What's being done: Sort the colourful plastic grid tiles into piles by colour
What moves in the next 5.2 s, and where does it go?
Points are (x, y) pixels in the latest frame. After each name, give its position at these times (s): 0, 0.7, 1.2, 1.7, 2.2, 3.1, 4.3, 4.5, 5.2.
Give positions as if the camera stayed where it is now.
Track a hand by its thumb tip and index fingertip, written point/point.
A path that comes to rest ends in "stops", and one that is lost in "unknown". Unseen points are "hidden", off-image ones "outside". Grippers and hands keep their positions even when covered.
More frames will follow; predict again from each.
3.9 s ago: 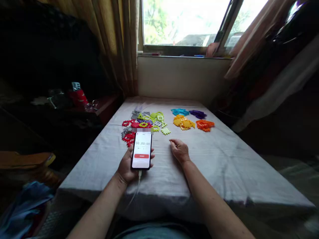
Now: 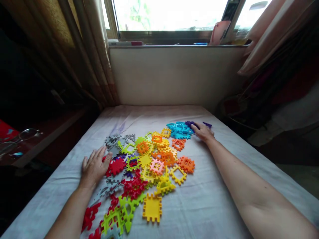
heap of colourful grid tiles: (142, 171) (136, 170) (141, 168) (132, 176) (133, 177) (117, 185) (131, 173) (131, 174) (124, 199)
left hand: (107, 154)/(105, 147) (107, 154)/(107, 146) (108, 155)/(109, 148) (105, 153)/(107, 146) (104, 150)/(108, 146) (123, 223)/(112, 187) (116, 136)/(115, 135) (114, 138)/(114, 134) (110, 172)/(116, 153)
right hand: (192, 125)/(192, 124) (160, 127)/(161, 120) (170, 120)/(173, 118) (125, 150)/(128, 141) (171, 144)/(174, 140) (131, 197)/(134, 176) (144, 120)/(150, 116) (132, 125)/(138, 123) (128, 168)/(123, 162)

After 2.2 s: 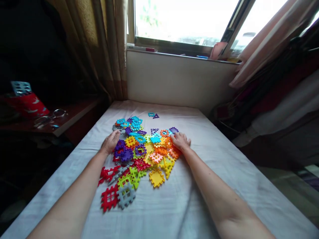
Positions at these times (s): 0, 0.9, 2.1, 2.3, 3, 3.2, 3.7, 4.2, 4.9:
heap of colourful grid tiles: (140, 154) (134, 150) (137, 155) (136, 156) (136, 163) (134, 162) (135, 150) (137, 148) (133, 151)
left hand: (119, 132)/(120, 130) (133, 180)/(125, 157) (127, 123)/(124, 123) (124, 125)/(122, 123) (128, 143)/(128, 135) (122, 199)/(127, 162) (133, 172)/(131, 155) (149, 163)/(146, 151) (106, 172)/(104, 159)
right hand: (170, 134)/(173, 132) (141, 162)/(143, 150) (150, 114)/(155, 111) (139, 117)/(144, 117) (139, 144)/(135, 140) (143, 192)/(138, 163) (145, 157)/(146, 146) (179, 159)/(176, 154) (162, 191)/(162, 179)

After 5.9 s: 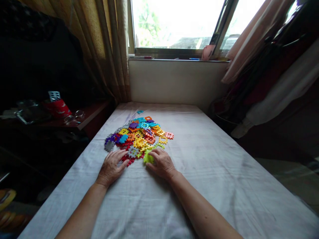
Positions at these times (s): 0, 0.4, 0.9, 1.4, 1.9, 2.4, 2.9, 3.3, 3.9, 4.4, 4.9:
solid lime square tile: (149, 157) (140, 153) stops
yellow triangle tile: hidden hidden (159, 143) (184, 141) (181, 140) (181, 140) (181, 140) (181, 140) (181, 140) (181, 140) hidden
yellow square frame tile: (163, 141) (163, 141) (163, 141) (163, 141) (163, 140) (185, 138) (187, 141) stops
yellow window grid tile: hidden hidden (142, 142) (142, 142) (142, 142) (142, 142) (142, 142) (142, 142) (142, 142) (150, 141) (183, 139)
orange window tile: (169, 135) (169, 135) (169, 135) (169, 135) (169, 135) (169, 135) (170, 135) (162, 142) (157, 147) (153, 152) (153, 152)
left hand: (128, 161)/(128, 152) (125, 158)/(125, 151) (113, 143)/(112, 138) stops
right hand: (146, 164)/(147, 156) (152, 147)/(150, 145) (157, 147)/(155, 147) (191, 144)/(190, 144) (166, 144)/(164, 142) (185, 141)/(184, 141) (169, 137)/(171, 132) (162, 144)/(163, 143) (144, 148)/(146, 143) (150, 145)/(151, 139) (182, 141)/(183, 137)

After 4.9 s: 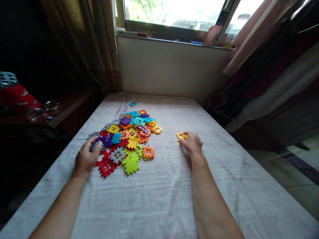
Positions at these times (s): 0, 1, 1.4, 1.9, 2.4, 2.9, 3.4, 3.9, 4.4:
solid yellow square tile: (133, 143) (137, 141) (182, 140) (181, 139) (182, 140) (187, 141) stops
yellow grid tile: hidden hidden hidden hidden (157, 130) (157, 129) (154, 138) (179, 133) (179, 134)
right hand: (180, 138)/(181, 134) (141, 143)/(140, 142) (184, 138)/(181, 136) (177, 144)/(176, 136) (179, 143)/(176, 139) (157, 133)/(158, 128) (156, 141)/(156, 138) (178, 135)/(179, 132) (176, 134)/(175, 133)

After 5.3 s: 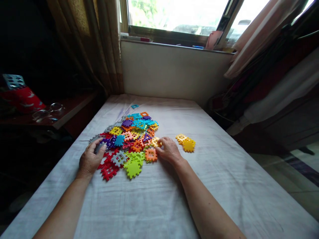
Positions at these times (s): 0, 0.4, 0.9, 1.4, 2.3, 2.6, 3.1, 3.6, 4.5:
yellow grid tile: (156, 141) (173, 136) (185, 139) hidden hidden hidden hidden hidden hidden
yellow lattice tile: hidden (157, 143) (157, 143) (157, 143) (166, 139) (180, 137) (179, 137) (182, 138) (182, 138)
left hand: (104, 145)/(102, 139) (104, 145)/(102, 139) (104, 145)/(102, 139) (104, 145)/(103, 139) (104, 145)/(103, 139) (104, 145)/(103, 139) (104, 145)/(103, 139) (106, 146)/(106, 139) (109, 148)/(109, 140)
right hand: (157, 147)/(157, 145) (172, 140)/(172, 136) (188, 139)/(190, 139) (171, 139)/(170, 137) (166, 142)/(166, 139) (181, 140)/(180, 136) (175, 137)/(173, 135) (143, 152)/(143, 142) (132, 139)/(135, 135)

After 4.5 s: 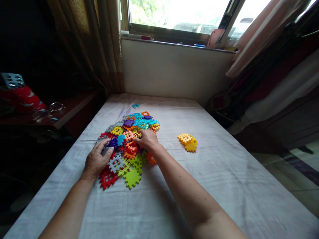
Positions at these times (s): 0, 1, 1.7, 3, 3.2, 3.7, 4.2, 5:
yellow open frame tile: (138, 135) (199, 132) (191, 138) hidden hidden hidden hidden hidden
yellow arch frame tile: hidden hidden hidden (162, 133) (184, 130) (186, 135) (189, 137) hidden
yellow grid tile: hidden hidden hidden hidden hidden hidden (156, 126) (170, 132)
right hand: (134, 139)/(137, 135) (199, 138)/(199, 129) (195, 141)/(193, 136) (162, 136)/(165, 129) (182, 133)/(185, 129) (185, 134)/(187, 132) (156, 128)/(157, 124) (171, 135)/(174, 126)

